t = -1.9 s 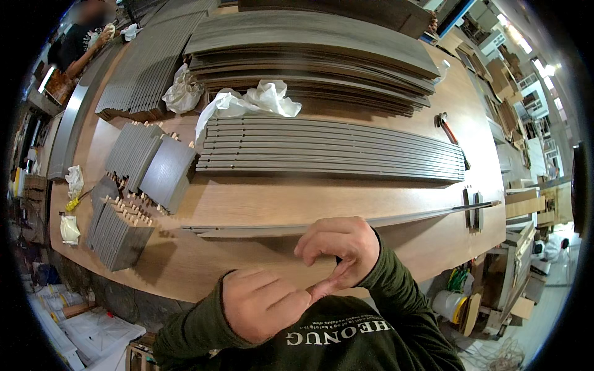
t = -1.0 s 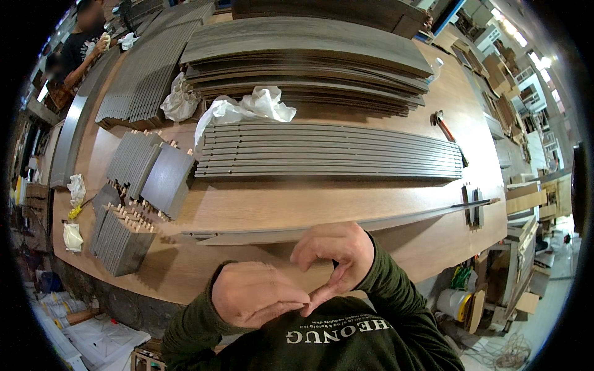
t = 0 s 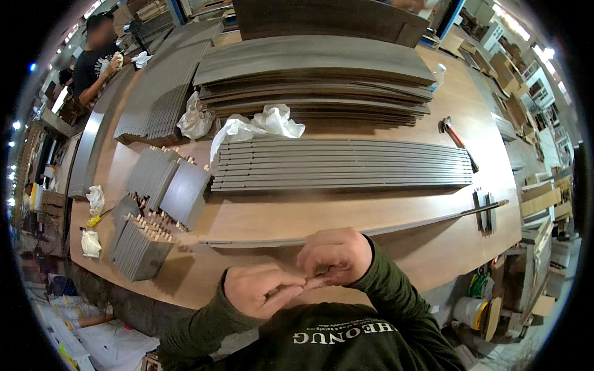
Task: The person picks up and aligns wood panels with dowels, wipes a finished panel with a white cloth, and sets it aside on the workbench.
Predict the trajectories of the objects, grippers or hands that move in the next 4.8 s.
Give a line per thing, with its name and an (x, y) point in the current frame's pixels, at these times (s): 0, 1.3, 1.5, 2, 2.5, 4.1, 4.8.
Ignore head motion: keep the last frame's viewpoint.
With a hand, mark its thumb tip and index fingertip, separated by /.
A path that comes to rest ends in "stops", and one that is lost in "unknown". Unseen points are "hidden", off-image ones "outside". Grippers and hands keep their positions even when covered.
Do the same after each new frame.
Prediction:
long gray door panel with partial frame: (367, 235) (318, 244) (301, 245) (338, 242) (336, 250) (382, 235) (353, 231)
short gray rail with dowels: (151, 260) (151, 260) (151, 260) (151, 260) (175, 275) (276, 241) (204, 240)
left hand: (296, 290)/(298, 282) (256, 290)/(262, 287) (226, 288)/(230, 288) (157, 256)/(138, 244) (190, 277)/(180, 269) (254, 242)/(248, 216) (189, 250)/(185, 233)
right hand: (307, 289)/(316, 270) (296, 267)/(298, 234) (287, 259)/(287, 229) (332, 237)/(334, 231) (323, 241)/(331, 232) (327, 235)/(331, 231) (296, 240)/(299, 235)

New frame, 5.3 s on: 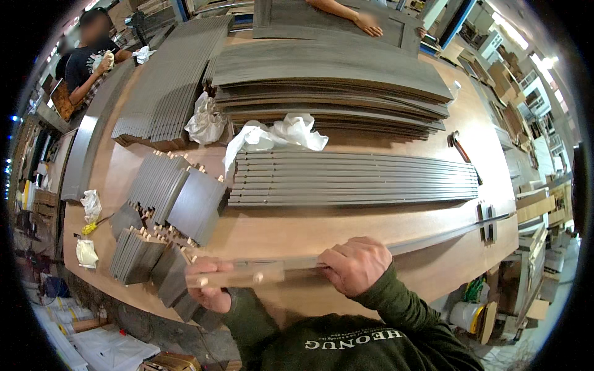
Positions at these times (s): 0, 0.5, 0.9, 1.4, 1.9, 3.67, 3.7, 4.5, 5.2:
long gray door panel with partial frame: (390, 250) (388, 253) (388, 251) (395, 249) (381, 263) (389, 255) (390, 257) (387, 268) (397, 269)
short gray rail with dowels: (236, 275) (241, 266) (234, 265) (246, 264) (270, 261) (280, 273) (279, 273) (271, 281) (271, 281)
long gray grooved stile: (353, 203) (353, 203) (353, 203) (353, 203) (353, 203) (353, 203) (353, 203) (371, 203) (363, 227)
long gray grooved stile: (353, 197) (353, 197) (353, 197) (353, 197) (353, 197) (353, 197) (353, 197) (353, 197) (365, 207)
left hand: (205, 295)/(209, 266) (218, 284)/(219, 258) (207, 280)/(216, 259) (225, 280)/(228, 255) (280, 290)/(254, 248) (265, 286)/(257, 276) (261, 287)/(252, 277) (279, 223)/(274, 219) (302, 245)/(309, 213)
right hand: (331, 267)/(334, 262) (329, 268)/(330, 262) (329, 266)/(332, 261) (328, 265)/(333, 261) (325, 280)/(317, 265) (358, 271)/(347, 268) (355, 271)/(345, 268) (349, 287)/(346, 277) (356, 289)/(351, 278)

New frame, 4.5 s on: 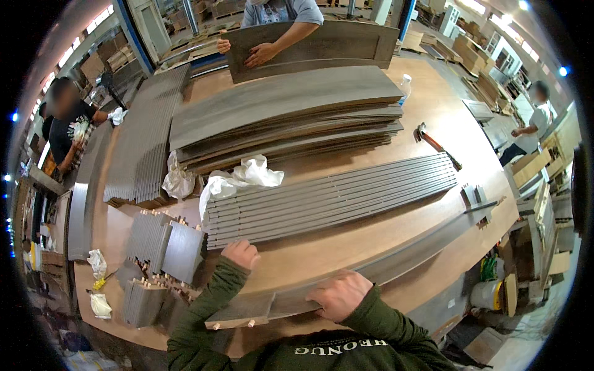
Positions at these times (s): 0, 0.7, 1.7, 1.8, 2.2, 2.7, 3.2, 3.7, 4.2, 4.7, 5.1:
long gray door panel with partial frame: (376, 276) (388, 277) (379, 208) (378, 198) (371, 183) (370, 181) (366, 189) (337, 213) stops
long gray grooved stile: (339, 222) (338, 246) (389, 191) (399, 178) (412, 170) (410, 169) (417, 182) (423, 201) (407, 189) (399, 198) (335, 226)
long gray grooved stile: (337, 214) (336, 227) hidden hidden hidden hidden hidden hidden hidden hidden hidden
left hand: (256, 257)/(251, 254) (281, 273)/(281, 243) (249, 275)/(250, 225) (259, 274)/(270, 218) (284, 269)/(315, 224) (278, 274)/(308, 234) (277, 287)/(311, 273) (250, 295)/(252, 280) (207, 273)/(197, 238) (236, 277)/(231, 235) (187, 281)/(117, 260)
right hand: (321, 307)/(317, 298) (328, 308)/(320, 299) (390, 248)/(402, 233) (388, 243)/(400, 228) (393, 232)/(395, 220) (386, 234)/(394, 217) (383, 238)/(393, 221) (458, 215)/(477, 209) (499, 170)/(488, 163) (491, 169)/(487, 165) (463, 189)/(463, 189)

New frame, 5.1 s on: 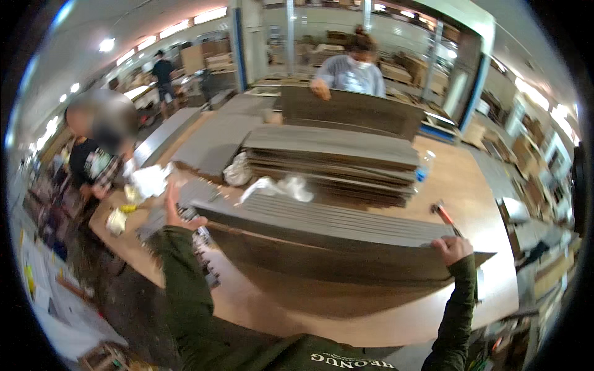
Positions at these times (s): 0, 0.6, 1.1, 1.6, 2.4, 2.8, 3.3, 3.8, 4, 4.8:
long gray door panel with partial frame: (329, 267) (351, 252) (339, 256) (333, 271) (354, 279) (366, 272) (364, 269) (351, 276) (352, 276) (361, 272)
short gray rail with dowels: (227, 246) (234, 255) (229, 244) (227, 245) (235, 234) (267, 244) (316, 257) (330, 256) (329, 259) (327, 262)
long gray grooved stile: (325, 243) (273, 222) (282, 222) (294, 233) (380, 250) (421, 256) (425, 249) (423, 253) (422, 254) (427, 257)
left hand: (208, 222)/(175, 182) (240, 232)/(226, 206) (169, 186)/(162, 142) (238, 172)/(253, 153) (328, 269)/(343, 235) (388, 263)/(391, 240) (390, 267)/(380, 245) (392, 267)/(383, 247) (392, 273)/(380, 253) (384, 276)/(375, 254)
right hand: (434, 240)/(439, 245) (264, 240)/(280, 218) (270, 240)/(284, 225) (265, 238)/(276, 229) (412, 265)/(416, 258) (442, 245)/(451, 225) (461, 224)/(461, 228) (471, 224)/(471, 232) (468, 229)/(467, 236) (461, 270)/(474, 262)

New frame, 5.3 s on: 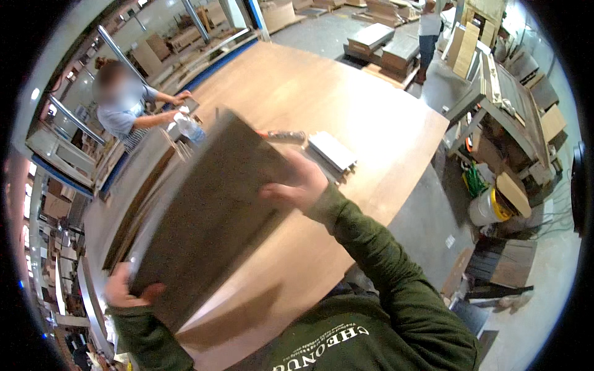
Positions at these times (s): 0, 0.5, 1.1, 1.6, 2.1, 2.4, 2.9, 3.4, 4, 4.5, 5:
long gray door panel with partial frame: (218, 227) (248, 248) (213, 304) (228, 321) (267, 312) (286, 313) (256, 266) (280, 266) (265, 323) (272, 307) (261, 308)
short gray rail with dowels: (142, 339) (142, 340) (136, 348) (156, 357) (213, 344) (214, 348) (133, 363) hidden hidden (165, 347) (148, 350)
long gray grooved stile: (181, 195) (233, 237) (199, 290) (202, 305) (240, 289) (260, 285) (222, 218) (260, 247) (260, 302) (284, 344) (272, 335)
left hand: (164, 286)/(135, 269) (230, 264)/(198, 266) (261, 257)/(239, 255) (183, 333)/(179, 330) (275, 339)/(268, 328) (240, 313)/(221, 297) (170, 335)/(133, 313) (205, 333)/(174, 325) (223, 343)/(219, 324) (243, 302)/(225, 262) (207, 353)/(193, 270)
right hand: (268, 193)/(269, 155) (285, 220)/(291, 194) (328, 222)/(335, 198) (352, 198)/(352, 177) (361, 267)/(358, 250) (365, 286)/(356, 282) (312, 278)/(305, 265) (375, 188)/(392, 168) (305, 305)/(279, 247) (329, 312)/(320, 299) (316, 297)/(311, 289)

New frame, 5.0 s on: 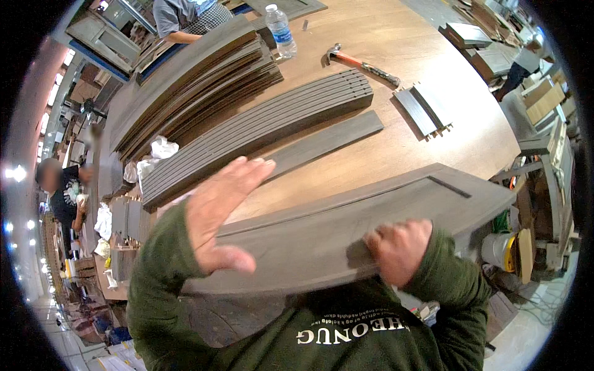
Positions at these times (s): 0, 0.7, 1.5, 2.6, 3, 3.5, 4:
long gray door panel with partial frame: (311, 241) (260, 213) (235, 229) (332, 189) (347, 201) (352, 213) (302, 264)
short gray rail with dowels: (141, 258) (114, 256) (127, 261) hidden hidden (130, 299) (143, 288)
long gray grooved stile: (311, 278) (254, 194) (225, 209) (328, 156) (344, 183) (344, 180) (316, 304)
left hand: (249, 294)/(262, 165) (216, 243)/(195, 180) (247, 224)/(218, 191) (249, 238)/(228, 198) (305, 242)/(270, 210) (330, 221)/(293, 191) (230, 314)/(227, 294)
right hand: (382, 251)/(377, 239) (344, 186)/(363, 158) (339, 189)/(346, 154) (398, 166)/(401, 148) (395, 181)/(390, 161) (428, 188)/(439, 157) (473, 277)/(455, 239)

